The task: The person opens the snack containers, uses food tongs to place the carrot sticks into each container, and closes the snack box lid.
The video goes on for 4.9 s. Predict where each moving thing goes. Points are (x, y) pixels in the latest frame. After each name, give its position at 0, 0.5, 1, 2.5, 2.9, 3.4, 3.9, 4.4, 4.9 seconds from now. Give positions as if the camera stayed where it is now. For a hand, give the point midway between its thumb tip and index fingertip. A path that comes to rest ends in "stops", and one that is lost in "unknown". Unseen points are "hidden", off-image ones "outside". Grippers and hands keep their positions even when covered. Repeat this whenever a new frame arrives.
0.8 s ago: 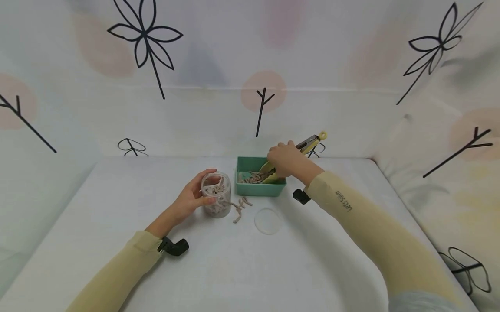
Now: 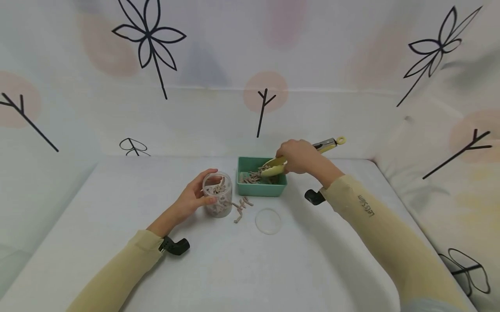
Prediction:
yellow food tongs: (302, 155) (300, 149) (278, 150) (275, 160) (293, 163) (297, 160) (290, 163) (296, 163) (281, 160)
bunch of brownish snack sticks: (260, 172) (254, 162) (229, 164) hidden hidden hidden hidden hidden hidden
right hand: (288, 167) (284, 160) (260, 162) (260, 168) (279, 167) (282, 169) (277, 172) (282, 168) (268, 162)

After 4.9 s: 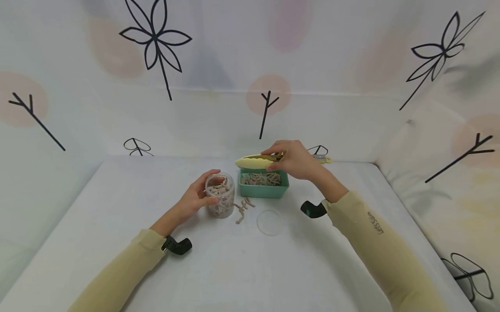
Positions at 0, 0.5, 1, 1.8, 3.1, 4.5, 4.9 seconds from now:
yellow food tongs: (284, 161) (263, 171) (285, 167) (303, 160) (298, 162) (266, 168) (290, 161)
right hand: (270, 163) (250, 175) (273, 166) (288, 169) (286, 173) (249, 174) (281, 162)

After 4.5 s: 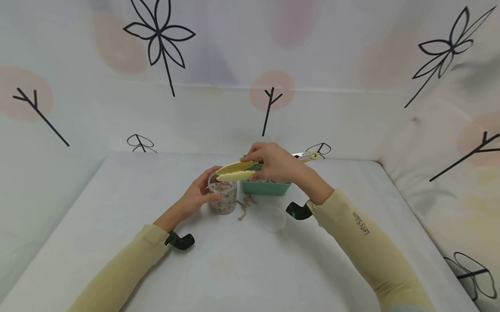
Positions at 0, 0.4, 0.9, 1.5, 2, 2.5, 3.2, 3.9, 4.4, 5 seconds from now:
yellow food tongs: (269, 166) (293, 158) (337, 180) (344, 189) stops
clear round lid: (273, 219) (273, 219) (273, 219) (273, 219) (273, 219) (273, 219) (271, 215) (245, 180) (242, 184) (239, 183)
left hand: (229, 181) (229, 182) (229, 183) (229, 182) (229, 183) (229, 184) (230, 184) (238, 186) (246, 191) (244, 191)
right hand: (252, 171) (284, 159) (331, 174) (341, 176) (336, 171) (285, 206) (274, 208) (247, 184) (246, 185) (240, 186)

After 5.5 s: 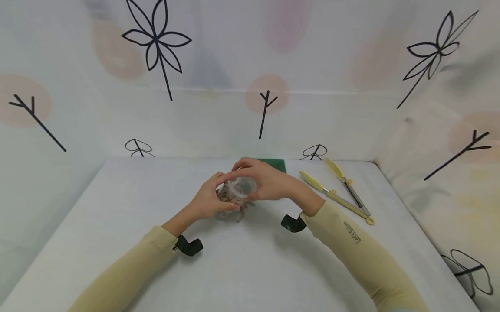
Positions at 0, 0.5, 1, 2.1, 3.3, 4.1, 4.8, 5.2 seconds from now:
clear plastic snack jar: (230, 198) (230, 197) (230, 197) (229, 199) (233, 198) (230, 195) (227, 207) (227, 209)
clear round lid: (241, 185) (242, 184) (240, 182) (239, 188) (246, 190) (244, 189) (245, 200) (243, 198)
left hand: (245, 193) (245, 193) (245, 189) (243, 193) (246, 194) (244, 195) (244, 208) (248, 210)
right hand: (245, 189) (243, 189) (241, 181) (240, 188) (247, 194) (240, 186) (248, 209) (238, 202)

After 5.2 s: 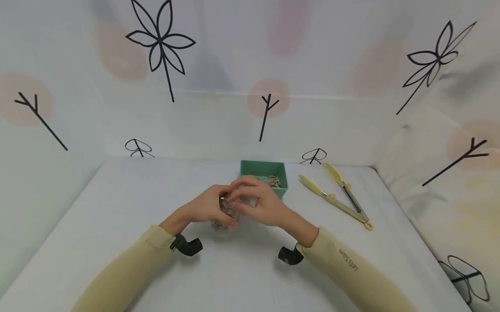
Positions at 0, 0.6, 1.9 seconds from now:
left hand: (248, 212) (245, 200) (247, 200)
right hand: (238, 204) (245, 195) (246, 195)

